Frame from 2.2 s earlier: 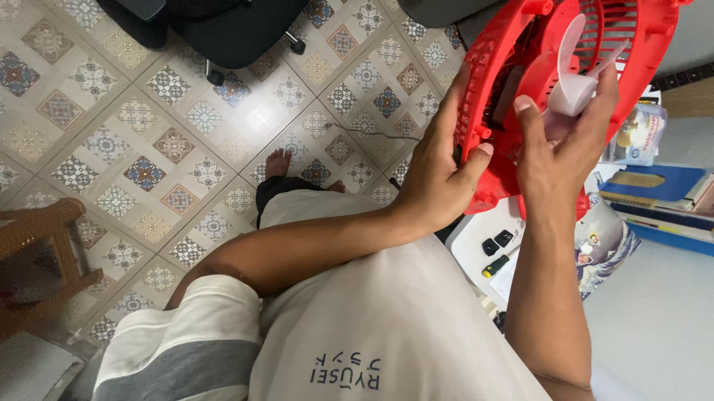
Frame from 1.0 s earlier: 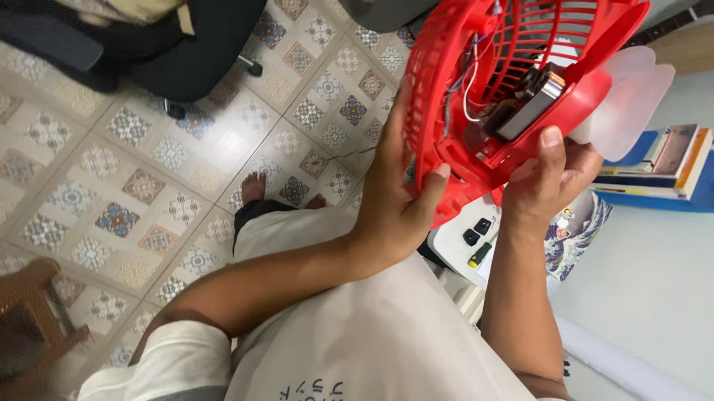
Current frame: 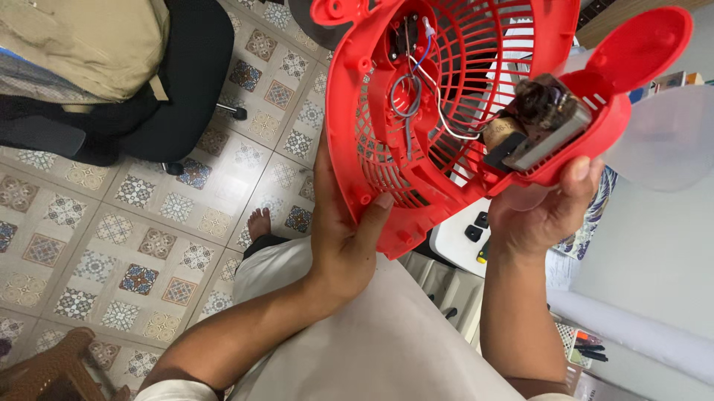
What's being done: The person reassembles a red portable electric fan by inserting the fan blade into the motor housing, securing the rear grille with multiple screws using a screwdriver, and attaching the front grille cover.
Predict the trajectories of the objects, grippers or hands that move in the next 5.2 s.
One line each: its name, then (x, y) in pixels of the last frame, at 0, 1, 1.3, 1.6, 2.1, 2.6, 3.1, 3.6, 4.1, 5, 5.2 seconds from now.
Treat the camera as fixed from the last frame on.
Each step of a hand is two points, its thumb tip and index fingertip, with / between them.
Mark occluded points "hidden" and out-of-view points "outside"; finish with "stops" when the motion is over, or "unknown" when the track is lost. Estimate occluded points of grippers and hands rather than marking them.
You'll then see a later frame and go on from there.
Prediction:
red plastic fan housing with grille: (441, 100) (466, 83) (476, 90) (471, 114) (422, 161) (422, 169) (418, 165) (432, 172) (436, 170) (603, 217) (646, 232)
fan motor assembly with translucent blades: (569, 123) (595, 130) (588, 139) (561, 147) (459, 167) (447, 181) (440, 186) (443, 190) (434, 189) (584, 259) (624, 279)
left hand: (384, 196)/(333, 123) (418, 220)/(336, 136) (426, 227)/(345, 143) (425, 223)/(357, 135) (382, 225)/(348, 152) (375, 234)/(355, 155) (365, 235)/(348, 165) (373, 237)/(363, 156) (372, 238)/(391, 151) (496, 270)/(539, 267) (536, 285)/(581, 291)
right hand: (583, 165)/(570, 123) (623, 176)/(598, 126) (617, 182)/(590, 131) (597, 181)/(560, 127) (493, 177)/(457, 149) (484, 183)/(440, 155) (459, 202)/(447, 169) (476, 198)/(445, 166) (468, 191)/(434, 168) (629, 286)/(575, 225) (672, 314)/(626, 242)

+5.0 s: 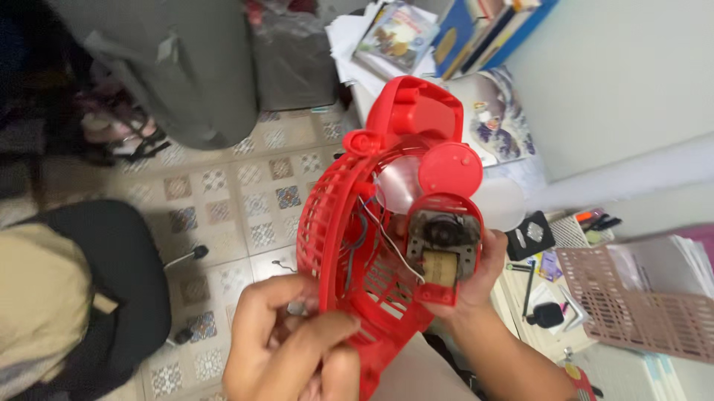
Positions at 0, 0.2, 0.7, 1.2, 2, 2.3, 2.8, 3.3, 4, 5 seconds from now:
red plastic fan housing with grille: (374, 234) (401, 224) (467, 194) (589, 188) (611, 196) (601, 199) (586, 196) (504, 192) (456, 221) (400, 283)
fan motor assembly with translucent blades: (446, 232) (475, 227) (517, 218) (605, 236) (641, 242) (634, 239) (601, 238) (558, 237) (497, 240) (427, 289)
left hand: (333, 331)/(345, 313) (365, 321)/(378, 310) (429, 276)/(451, 260) (545, 267)/(570, 258) (546, 264)/(580, 262) (526, 258)/(559, 260) (509, 248)/(533, 248) (421, 258)/(441, 250) (363, 306)/(371, 299) (348, 379)/(325, 290)
right hand: (490, 225)/(420, 213) (528, 224)/(451, 204) (556, 219)/(498, 194) (657, 250)/(587, 209) (689, 254)/(628, 193) (680, 254)/(622, 200) (654, 254)/(613, 212) (585, 255)/(556, 216) (475, 262)/(523, 214) (407, 305)/(440, 267)

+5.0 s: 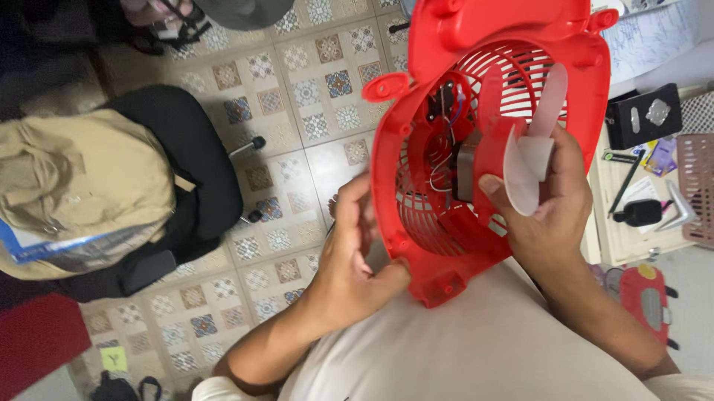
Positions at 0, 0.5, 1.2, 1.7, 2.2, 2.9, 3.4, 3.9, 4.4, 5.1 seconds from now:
red plastic fan housing with grille: (480, 150) (468, 147) (452, 145) (447, 144) (445, 148) (431, 141) (436, 141) (416, 127) (393, 127) (373, 117)
fan motor assembly with translucent blades: (511, 158) (485, 148) (455, 147) (452, 146) (451, 149) (428, 147) (435, 151) (413, 136) (394, 140) (377, 129)
left hand: (414, 260)/(381, 165) (413, 252)/(384, 166) (405, 236)/(370, 159) (401, 236)/(369, 157) (380, 230)/(360, 157) (367, 227)/(348, 155) (351, 231)/(337, 162) (317, 209)/(347, 171) (340, 219)/(344, 188) (330, 219)/(332, 186)
right hand: (483, 180)/(534, 129) (461, 170)/(518, 106) (433, 178)/(480, 102) (439, 173)/(473, 88) (446, 178)/(463, 96) (419, 196)/(437, 97) (559, 93)/(568, 62) (520, 95)/(498, 96) (509, 97)/(486, 94) (433, 173)/(419, 148)

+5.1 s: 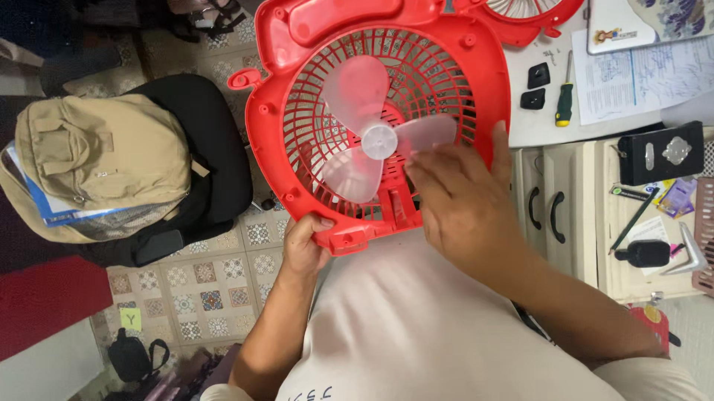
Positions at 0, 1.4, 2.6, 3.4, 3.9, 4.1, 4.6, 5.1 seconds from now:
red plastic fan housing with grille: (379, 125) (346, 115) (249, 176) (252, 161) (259, 162) (255, 165) (261, 162) (266, 159)
fan motor assembly with translucent blades: (378, 140) (347, 132) (255, 191) (261, 174) (268, 174) (264, 175) (269, 171) (273, 169)
green and yellow screwdriver: (564, 99) (614, 86) (349, 160) (316, 176) (298, 193) (294, 191) (300, 182) (289, 192)
left hand: (323, 222)/(330, 188) (317, 228)/(321, 196) (264, 293)/(242, 248) (265, 279)/(240, 231) (274, 276)/(246, 226) (276, 276)/(248, 227) (283, 270)/(253, 226) (287, 266)/(252, 223)
right hand: (425, 196)/(413, 169) (602, 96)/(616, 88) (341, 205)/(347, 153) (308, 213)/(287, 184) (298, 236)/(255, 212) (298, 231)/(242, 206) (294, 218)/(241, 190) (281, 232)/(205, 207)

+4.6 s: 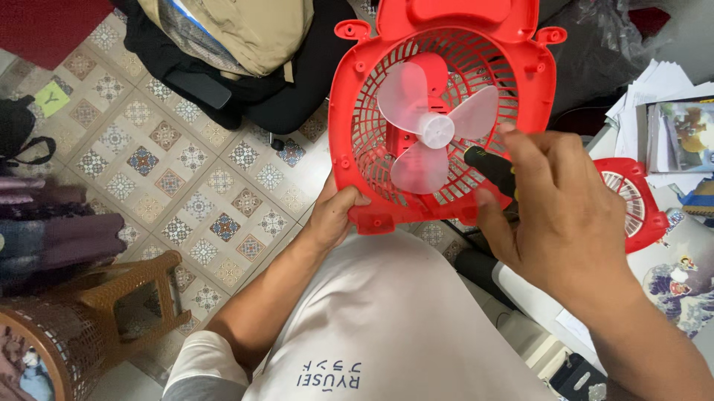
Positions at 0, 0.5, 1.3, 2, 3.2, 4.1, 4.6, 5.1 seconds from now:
left hand: (361, 200)/(368, 148) (364, 200)/(367, 145) (364, 198)/(367, 143) (365, 199)/(371, 146) (362, 200)/(365, 141) (365, 199)/(362, 137) stops
right hand: (489, 187)/(509, 137) (484, 189)/(497, 123) (477, 186)/(492, 148) (481, 185)/(504, 148) (482, 184)/(513, 159) (482, 188)/(496, 159) (489, 192)/(509, 162) (490, 196)/(497, 161)

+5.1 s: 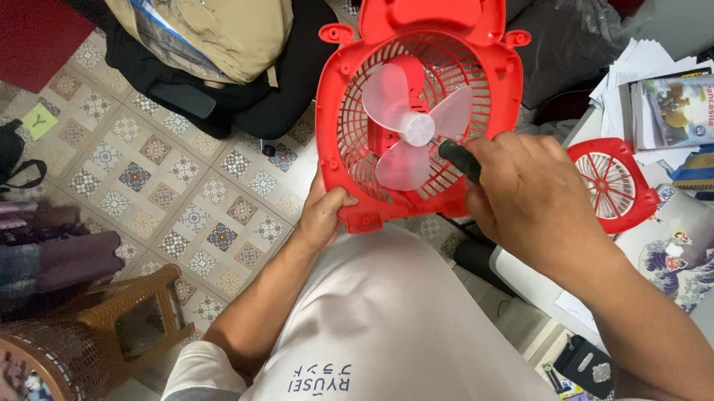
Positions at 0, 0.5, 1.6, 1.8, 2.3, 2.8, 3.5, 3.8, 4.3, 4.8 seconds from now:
red plastic fan housing with grille: (418, 117) (419, 117) (409, 104) (409, 109) (412, 107) (420, 110) (424, 111) (419, 111) (427, 115) (422, 118)
fan motor assembly with translucent blades: (416, 128) (416, 128) (408, 113) (408, 119) (411, 117) (417, 120) (420, 122) (416, 122) (423, 126) (420, 128)
green and yellow screwdriver: (459, 157) (462, 157) (455, 147) (458, 139) (460, 142) (459, 162) (438, 157) (427, 151) (429, 148) (419, 158)
right hand: (472, 189)/(476, 153) (471, 183)/(490, 148) (455, 178)/(493, 159) (462, 169)/(492, 146) (451, 161)/(499, 151) (462, 178)/(488, 157) (433, 180)/(461, 151) (453, 191)/(431, 160) (436, 173)/(444, 126) (426, 185)/(452, 163)

